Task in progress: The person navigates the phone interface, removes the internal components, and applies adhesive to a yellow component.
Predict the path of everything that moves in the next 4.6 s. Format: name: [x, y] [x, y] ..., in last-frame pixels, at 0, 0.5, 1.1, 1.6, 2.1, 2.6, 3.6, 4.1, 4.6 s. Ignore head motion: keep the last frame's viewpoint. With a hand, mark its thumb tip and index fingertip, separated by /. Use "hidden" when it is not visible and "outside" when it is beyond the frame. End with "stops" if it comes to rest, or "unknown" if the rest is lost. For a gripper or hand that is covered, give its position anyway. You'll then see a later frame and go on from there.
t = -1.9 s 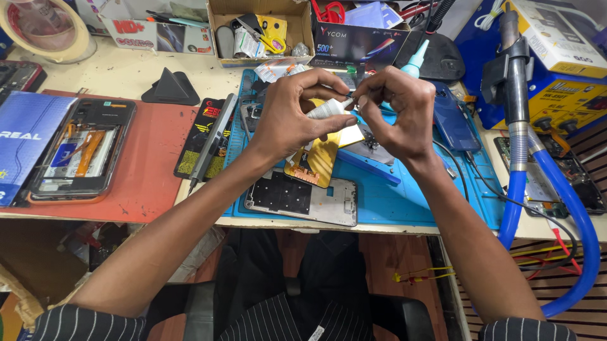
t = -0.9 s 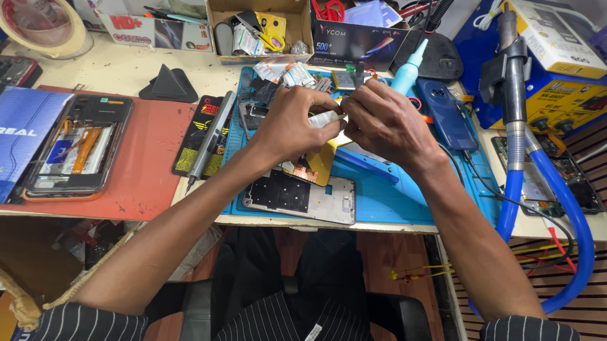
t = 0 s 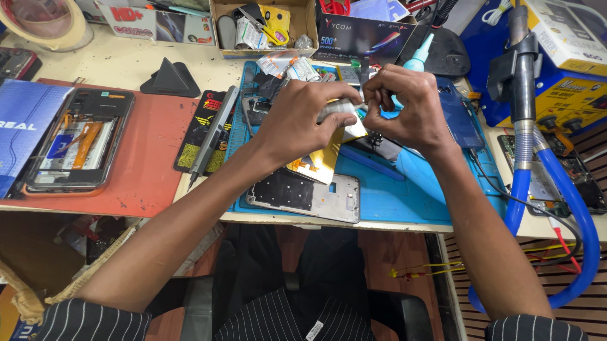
left hand: [356, 121]/[359, 100] [355, 116]/[360, 97] [354, 112]/[361, 88] [353, 108]/[357, 91] [354, 112]/[356, 103] [350, 112]/[354, 103] stops
right hand: [372, 104]/[369, 96] [377, 99]/[376, 93] [384, 79]/[386, 90] [369, 98]/[371, 93] [370, 106]/[366, 95] [365, 107]/[363, 96] [370, 105]/[367, 94] [371, 102]/[369, 91] [373, 96]/[371, 88]

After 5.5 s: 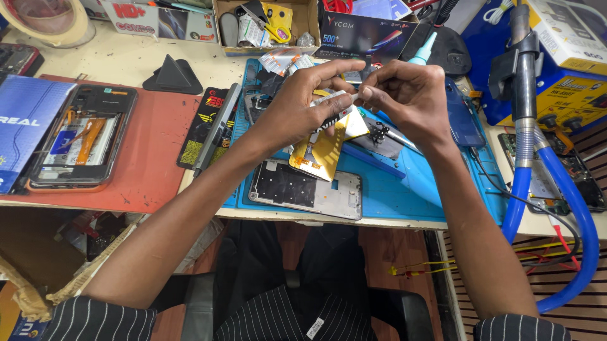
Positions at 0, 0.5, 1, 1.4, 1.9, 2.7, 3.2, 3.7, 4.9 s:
black and white HIKO glue tube: [331, 111] [334, 103] [336, 104] [334, 104] [325, 99] [354, 93] [347, 88] [351, 105] [354, 115]
left hand: [353, 100]/[364, 60] [365, 114]/[358, 95] [361, 109]/[361, 93] [361, 110]/[366, 95] [323, 58]/[342, 36] [355, 98]/[353, 85] [353, 113]/[345, 86] [330, 119]/[331, 112] [351, 135]/[349, 120]
right hand: [363, 88]/[365, 86] [371, 84]/[370, 90] [373, 73]/[377, 83] [389, 63]/[386, 97] [339, 117]/[329, 109] [343, 116]/[347, 112] [348, 120]/[349, 107] [346, 129]/[347, 117] [351, 136]/[346, 116]

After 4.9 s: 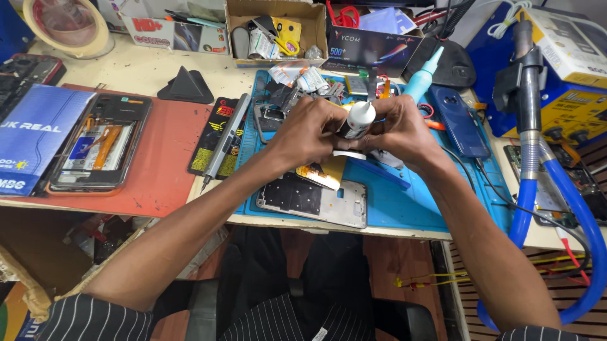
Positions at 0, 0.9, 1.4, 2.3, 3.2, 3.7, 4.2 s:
black and white HIKO glue tube: [357, 125] [356, 125] [337, 77] [338, 83] [374, 62] [398, 45] [397, 45]
yellow-backed phone display panel: [323, 170] [323, 170] [323, 170] [323, 170] [323, 170] [324, 147] [330, 144]
left hand: [354, 144]/[352, 130] [354, 143]/[341, 141] [343, 104]/[344, 99] [343, 109]/[345, 109] [351, 111]/[331, 111] [326, 129]/[310, 99] [325, 138]/[321, 92]
right hand: [354, 145]/[349, 126] [351, 145]/[348, 127] [350, 119]/[358, 97] [356, 118]/[352, 107] [387, 77]/[373, 83] [418, 63]/[403, 64] [417, 62]/[401, 64]

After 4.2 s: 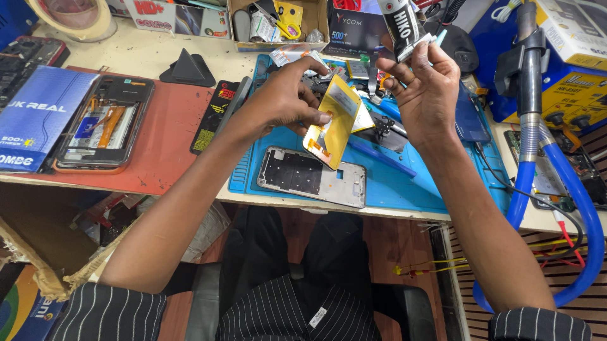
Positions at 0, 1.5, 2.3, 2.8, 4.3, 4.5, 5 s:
black and white HIKO glue tube: [402, 24] [399, 29] [391, 38] [388, 42] [385, 62] [392, 56] [385, 59]
yellow-backed phone display panel: [333, 122] [296, 76] [308, 82] [316, 59] stops
silver and black phone mid-frame: [312, 177] [312, 177] [312, 177] [314, 178] [360, 119] [358, 109] [361, 109]
left hand: [328, 122]/[325, 75] [287, 69]/[280, 44] [301, 109]/[297, 74] [282, 182]/[301, 134] [320, 72]/[346, 75] [284, 51]/[339, 60] [277, 46]/[345, 62]
right hand: [423, 42]/[407, 44] [422, 43]/[406, 39] [416, 47]/[401, 44] [414, 50]/[399, 50] [410, 56]/[395, 47] [416, 51]/[400, 43] [408, 53]/[394, 50]

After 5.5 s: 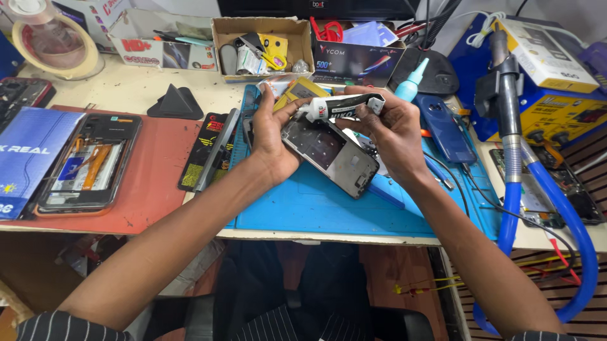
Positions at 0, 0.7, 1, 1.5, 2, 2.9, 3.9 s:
silver and black phone mid-frame: [329, 154] [348, 154] [329, 156] [333, 157] stops
left hand: [260, 85]/[314, 98] [276, 77]/[326, 96] [268, 88]/[304, 95] [263, 87]/[317, 103] stops

